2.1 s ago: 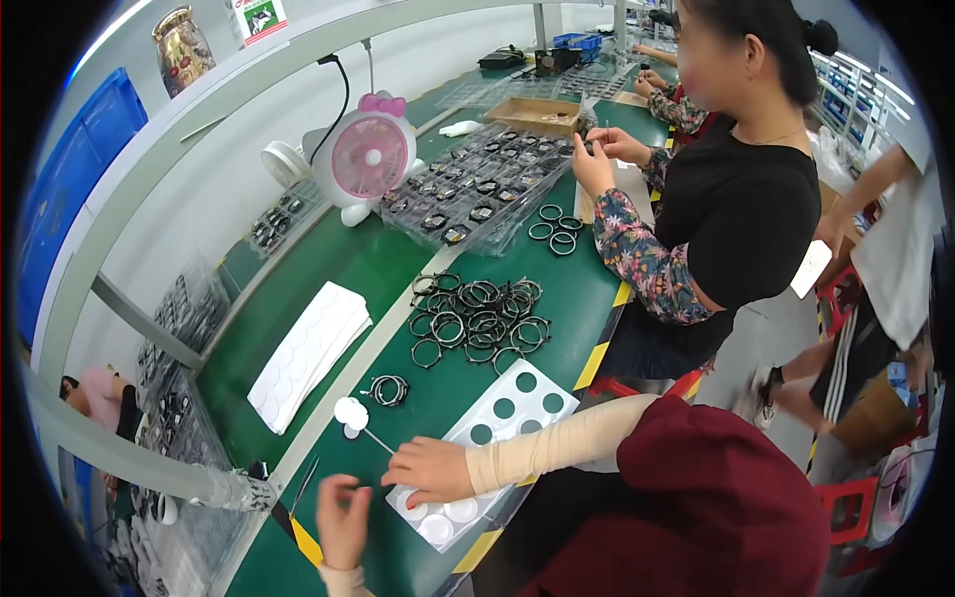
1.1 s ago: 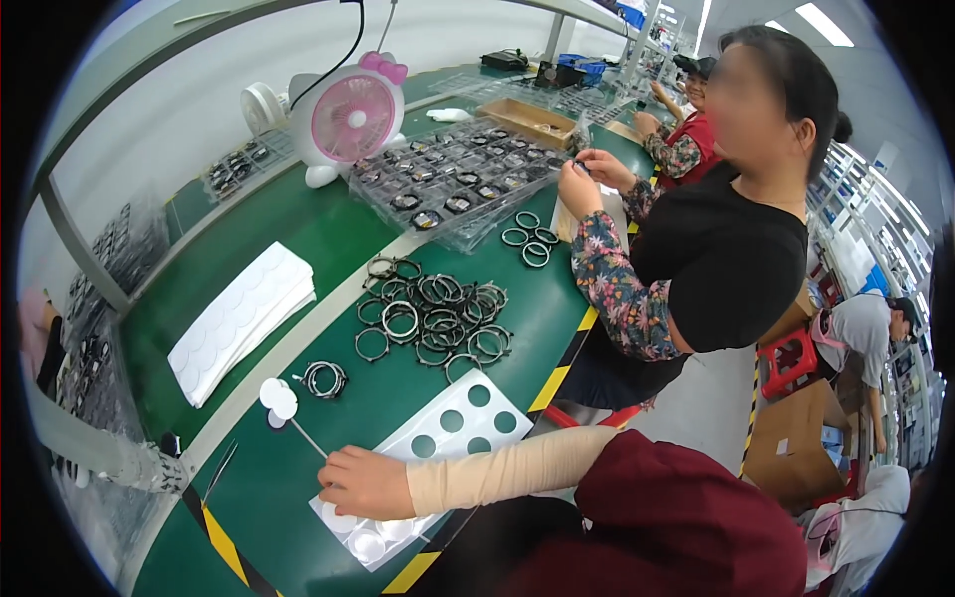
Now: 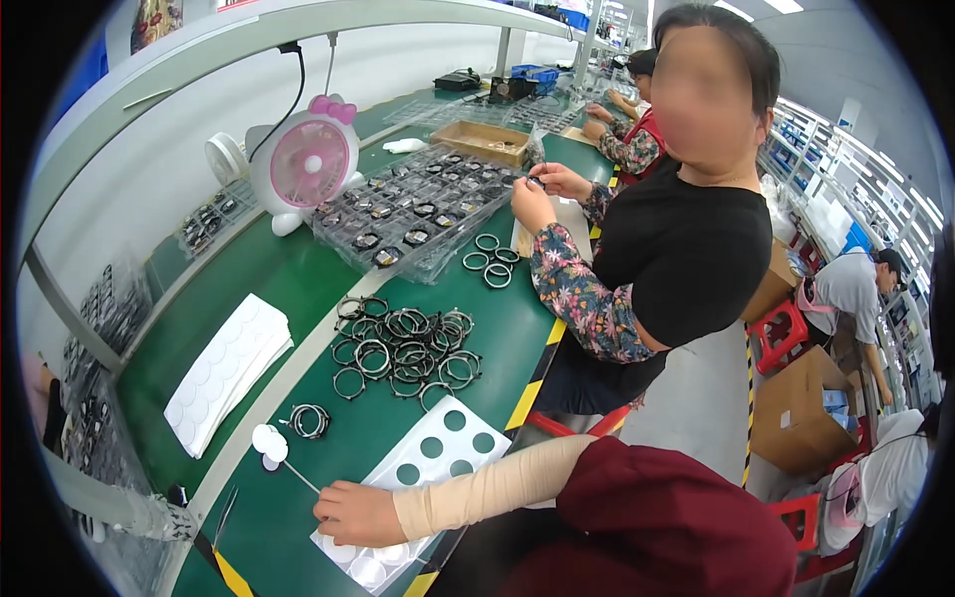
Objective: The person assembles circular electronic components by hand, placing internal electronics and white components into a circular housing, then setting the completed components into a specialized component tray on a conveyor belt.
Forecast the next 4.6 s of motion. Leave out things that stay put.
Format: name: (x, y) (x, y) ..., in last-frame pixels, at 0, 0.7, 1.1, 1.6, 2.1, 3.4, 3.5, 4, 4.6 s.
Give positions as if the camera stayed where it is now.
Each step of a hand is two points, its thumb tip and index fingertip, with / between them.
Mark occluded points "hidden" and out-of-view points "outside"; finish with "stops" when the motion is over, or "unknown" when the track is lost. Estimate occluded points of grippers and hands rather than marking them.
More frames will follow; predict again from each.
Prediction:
white round adhesive disc: (325, 543) (325, 543) (325, 543) (359, 533) (363, 451) (284, 517) stops
black ring housing: (349, 384) (349, 384) (349, 384) (349, 384) hidden (288, 522) stops
left hand: (163, 499)/(138, 473) (264, 463)/(251, 436) (310, 524)/(322, 536) (326, 454)/(325, 444) (393, 415)/(377, 413) (262, 509)/(286, 498) stops
right hand: (344, 544)/(335, 531) (341, 534)/(332, 521) (343, 530)/(319, 515) (365, 526)/(369, 517) (360, 453)/(364, 437) (297, 517)/(284, 487) (300, 520)/(284, 491) (297, 512)/(284, 485) (298, 512)/(289, 491)

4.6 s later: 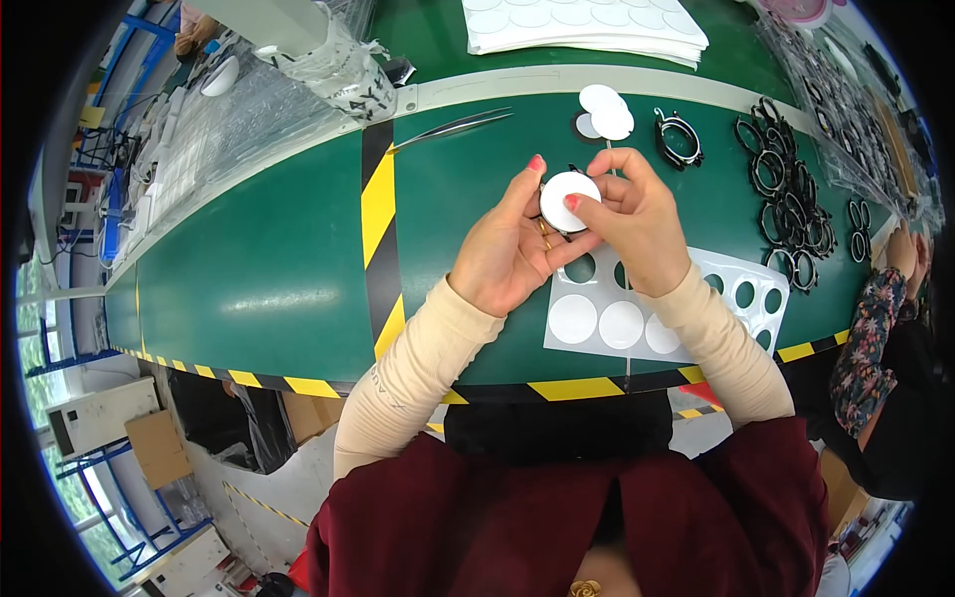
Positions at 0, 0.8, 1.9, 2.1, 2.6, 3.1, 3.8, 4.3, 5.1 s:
white round adhesive disc: (570, 201) (571, 207) (566, 205) (555, 198) (581, 146) (600, 108) stops
white round adhesive disc: (571, 318) (571, 318) (571, 318) (571, 318) (571, 318) (571, 318) (571, 318) (571, 318) (700, 305)
black ring housing: (569, 201) (570, 207) (570, 204) (557, 199) (549, 186) (542, 173) (688, 137) (680, 137) (680, 137)
left hand: (531, 160)/(574, 179) (537, 164)/(575, 183) (532, 164)/(573, 180) (524, 157)/(564, 168) (504, 156)/(542, 182) (512, 166)/(525, 174) (561, 187)/(600, 202) (574, 248)/(574, 231) (544, 161)/(551, 146)
right hand: (575, 201)/(588, 173) (569, 193)/(578, 180) (555, 225)/(551, 191) (573, 206)/(560, 172) (569, 204)/(574, 162) (598, 103)/(604, 82) (679, 156)/(702, 116) (614, 315)/(630, 239) (588, 346)/(594, 333)

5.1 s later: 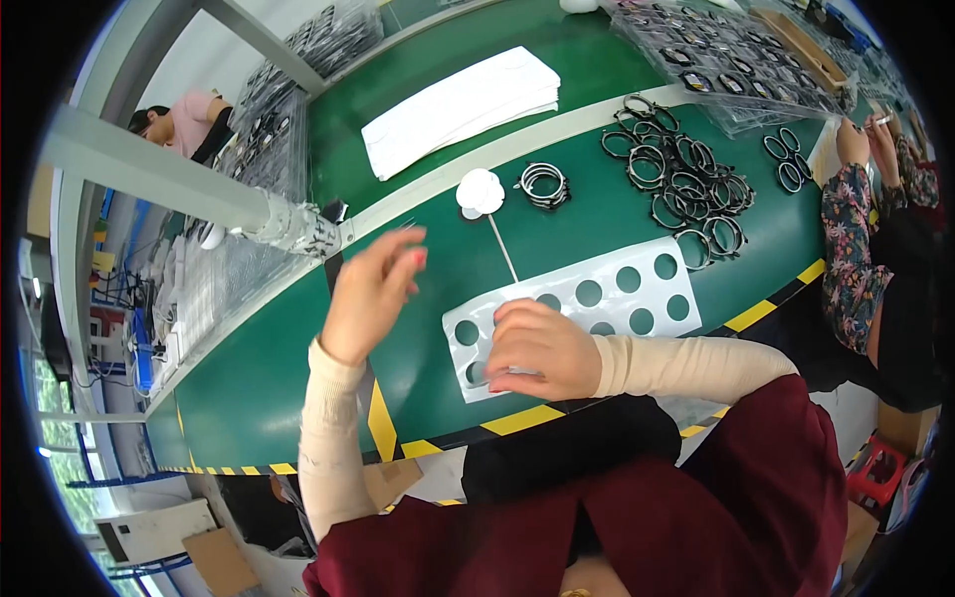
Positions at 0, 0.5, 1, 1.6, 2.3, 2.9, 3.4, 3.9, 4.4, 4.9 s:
white round adhesive disc: (568, 318) (642, 275) (605, 208) (489, 224) (460, 278) (464, 279) stops
black ring housing: (618, 143) (580, 149) (534, 158) (442, 259) (458, 282) (459, 283) (461, 283) (462, 280) (462, 280) (469, 274)
left hand: (429, 257)/(438, 242) (605, 138)/(615, 132) (527, 165)/(530, 156) (411, 265)/(453, 237) (432, 262)/(463, 259) (431, 262)/(463, 260) (430, 262)/(468, 257) (431, 262)/(472, 255) (433, 262)/(469, 255) (442, 258)/(473, 251)
right hand: (504, 382)/(499, 371) (656, 280)/(633, 276) (611, 205)/(585, 218) (490, 218)/(472, 214) (462, 280)/(467, 244) (466, 277)/(471, 246) (467, 281)/(473, 255) (468, 278)/(476, 254) (467, 278)/(476, 256) (461, 285)/(462, 269)

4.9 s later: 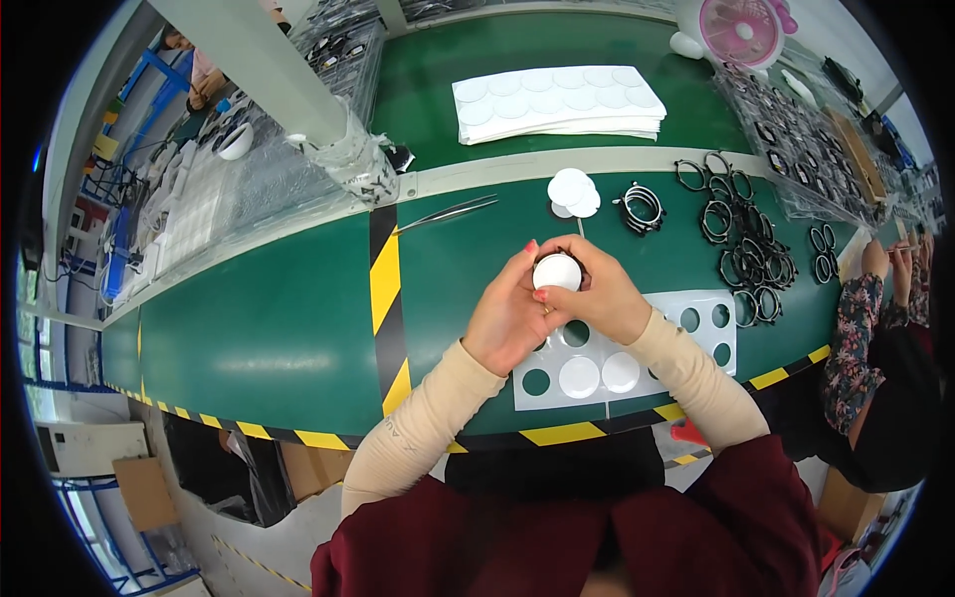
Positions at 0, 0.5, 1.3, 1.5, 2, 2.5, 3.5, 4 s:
white round adhesive disc: (557, 275) (539, 283) (528, 302) (523, 302) (519, 296) (523, 300) (528, 288) (540, 279)
black ring housing: (558, 272) (544, 279) (536, 299) (530, 298) (526, 293) (529, 297) (528, 285) (543, 275)
left hand: (532, 246)/(563, 249) (534, 252)/(564, 257) (514, 273)/(546, 274) (510, 272)/(544, 272) (504, 267)/(533, 269) (507, 268)/(539, 272) (509, 258)/(544, 255) (506, 249)/(546, 257)
right hand: (544, 280)/(544, 264) (534, 278)/(536, 264) (520, 300)/(524, 291) (515, 308)/(517, 288) (514, 304)/(515, 281) (519, 299)/(520, 284) (536, 307)/(526, 259) (549, 279)/(552, 241)

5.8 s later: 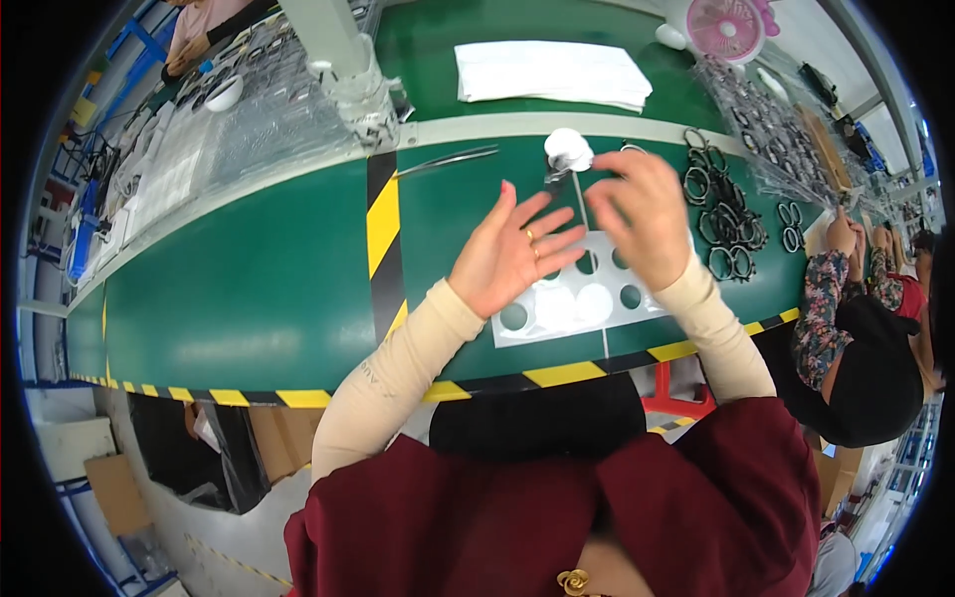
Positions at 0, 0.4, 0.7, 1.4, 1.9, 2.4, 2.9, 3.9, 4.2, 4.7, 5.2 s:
sticker backing sheet with round holes: (591, 284) (591, 284) (567, 274) (540, 302) stops
white round adhesive disc: (555, 310) (555, 310) (555, 310) (559, 210) (559, 136) (567, 160) (537, 189) (524, 207) (523, 207) (525, 207) (530, 212)
black ring housing: (558, 169) (517, 198) (531, 179) (531, 179) (555, 171) (524, 183) (524, 186) (522, 196) (521, 198) (526, 197) (531, 204)
left hand: (515, 183)/(560, 201) (478, 175)/(481, 181) (495, 278)/(485, 254) (503, 157)/(503, 135) (527, 178)/(524, 161) (504, 185)/(502, 184) (481, 166)/(526, 175) unknown
right hand: (626, 187)/(624, 177) (545, 270)/(535, 215) (538, 289)/(518, 229) (524, 337)/(523, 325) (563, 142)/(556, 135) (576, 152)/(564, 150) (541, 184)/(536, 184) (525, 205)/(534, 186) (518, 205)/(530, 187) (512, 202)/(510, 197) (508, 216)/(506, 198)

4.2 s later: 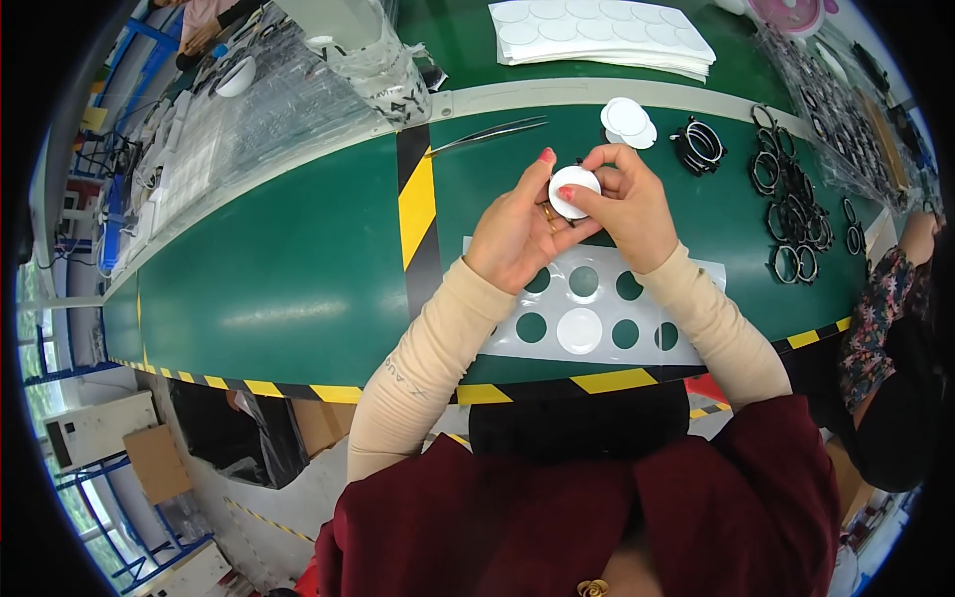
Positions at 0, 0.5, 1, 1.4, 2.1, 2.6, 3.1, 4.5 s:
sticker backing sheet with round holes: (589, 304) (589, 304) (589, 304) (589, 304) (589, 304) (589, 304) (589, 304) (604, 271)
white round adhesive disc: (575, 191) (577, 194) (583, 199) (572, 195) (626, 121) stops
black ring housing: (573, 194) (578, 192) (585, 198) (582, 193) (549, 181) (714, 138) stops
black ring housing: (764, 173) (764, 173) (764, 173) (764, 173) (764, 173) (761, 178) (759, 181) (545, 181)
left hand: (544, 154)/(577, 170) (549, 156)/(582, 169) (553, 162)/(582, 176) (546, 153)/(574, 162) (525, 168)/(534, 180) (569, 168)/(605, 182) (572, 175)/(604, 186) (532, 143)/(564, 146)
right hand: (568, 191)/(581, 168) (562, 188)/(559, 180) (556, 204)/(554, 180) (581, 185)/(574, 144) (622, 122)/(609, 79) (694, 151)/(716, 109) (750, 195)/(758, 196) (637, 262)/(609, 183)

